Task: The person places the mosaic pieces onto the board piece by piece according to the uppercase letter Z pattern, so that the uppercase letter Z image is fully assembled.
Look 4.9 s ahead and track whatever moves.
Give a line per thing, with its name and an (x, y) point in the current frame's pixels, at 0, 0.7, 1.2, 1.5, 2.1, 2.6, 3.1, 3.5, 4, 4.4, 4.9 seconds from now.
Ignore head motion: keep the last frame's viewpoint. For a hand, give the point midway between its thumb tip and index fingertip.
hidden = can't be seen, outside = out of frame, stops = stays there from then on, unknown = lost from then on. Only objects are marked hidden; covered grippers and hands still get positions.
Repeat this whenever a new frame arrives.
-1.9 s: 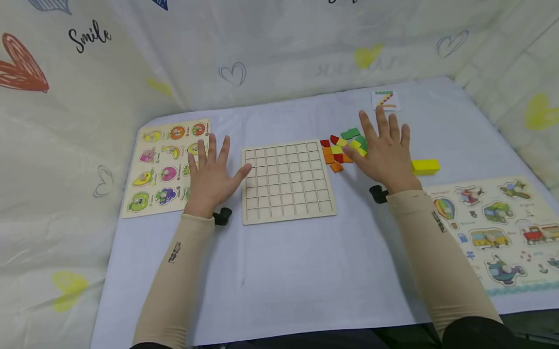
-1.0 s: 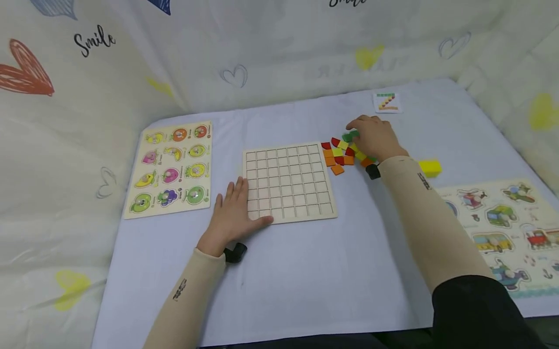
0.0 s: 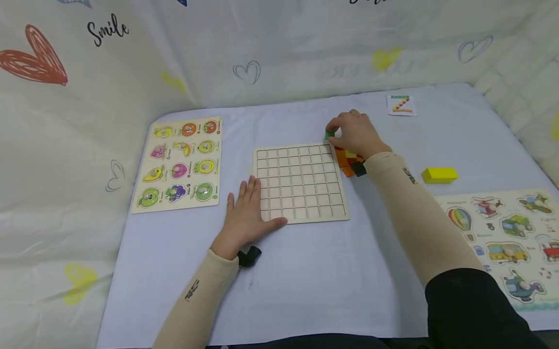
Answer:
green square mosaic tile: (329, 134) (275, 151) stops
green square mosaic tile: (369, 136) (369, 136) (369, 136) (369, 136) (369, 136) (369, 137) (361, 135) (323, 141) (288, 150) (282, 151) (281, 152)
right hand: (336, 136) (280, 153) (276, 153) (284, 150) (359, 136) (380, 137) (369, 135) (332, 142) (297, 151) (290, 152) (294, 151)

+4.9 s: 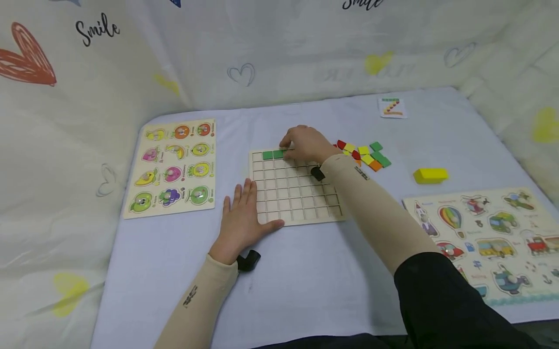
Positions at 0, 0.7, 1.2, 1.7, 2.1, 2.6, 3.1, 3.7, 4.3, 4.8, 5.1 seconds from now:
green square mosaic tile: (376, 146) (376, 148) (377, 149) (361, 143) (325, 147) (293, 152) (288, 152) stops
right hand: (290, 153) (366, 142) (386, 148) (368, 143) (333, 148) (300, 153) (294, 154) (327, 152) (373, 156) (386, 156) (389, 157)

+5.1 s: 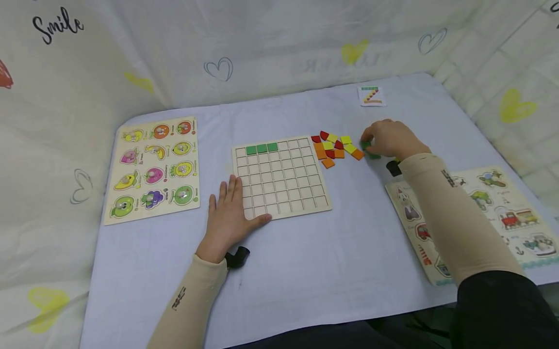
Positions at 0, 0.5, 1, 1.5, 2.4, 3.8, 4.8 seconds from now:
green square mosaic tile: (365, 145) (350, 141) (300, 143) (283, 144) stops
green square mosaic tile: (374, 155) (374, 155) (374, 155) (374, 155) hidden (357, 147) (296, 142)
right hand: (373, 145) (357, 143) (308, 143) (289, 145) (339, 144) (363, 150) (301, 146)

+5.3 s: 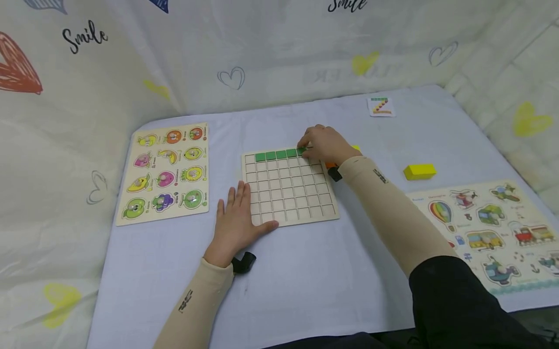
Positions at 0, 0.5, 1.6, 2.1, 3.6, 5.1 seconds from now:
red quarter-circle mosaic tile: hidden hidden (345, 142) (348, 143) (317, 150) (303, 159)
right hand: (308, 152) (335, 145) (352, 143) (356, 145) (322, 155) (341, 150)

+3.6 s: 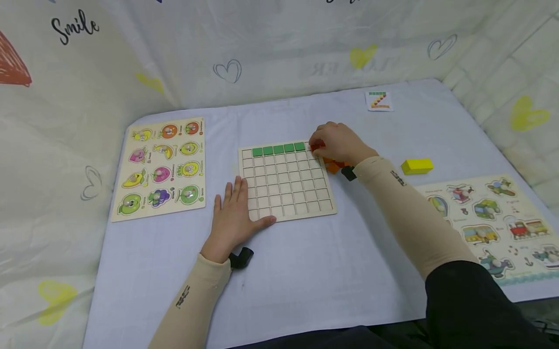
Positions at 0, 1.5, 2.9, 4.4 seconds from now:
red quarter-circle mosaic tile: (315, 145) (300, 154) stops
yellow square mosaic tile: hidden hidden (310, 149) (290, 156)
right hand: (320, 150) (339, 145) (317, 150) (324, 148)

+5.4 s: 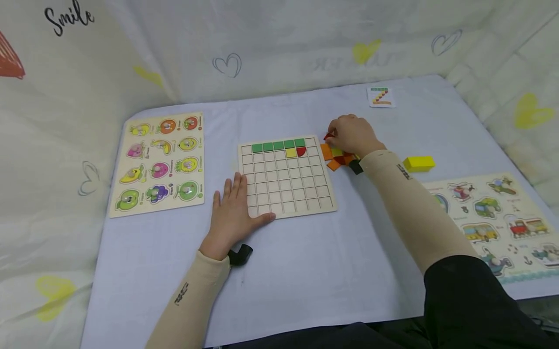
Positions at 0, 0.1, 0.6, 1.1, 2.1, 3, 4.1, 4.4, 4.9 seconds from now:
red quarter-circle mosaic tile: (328, 136) (329, 135) (330, 134) (310, 149) (292, 160) stops
yellow square mosaic tile: hidden hidden hidden hidden (357, 146) hidden (338, 143) (307, 152) (283, 162)
right hand: (336, 138) (336, 138) (335, 139) (317, 152) (298, 165) (354, 146) (346, 145) (315, 154) (291, 164)

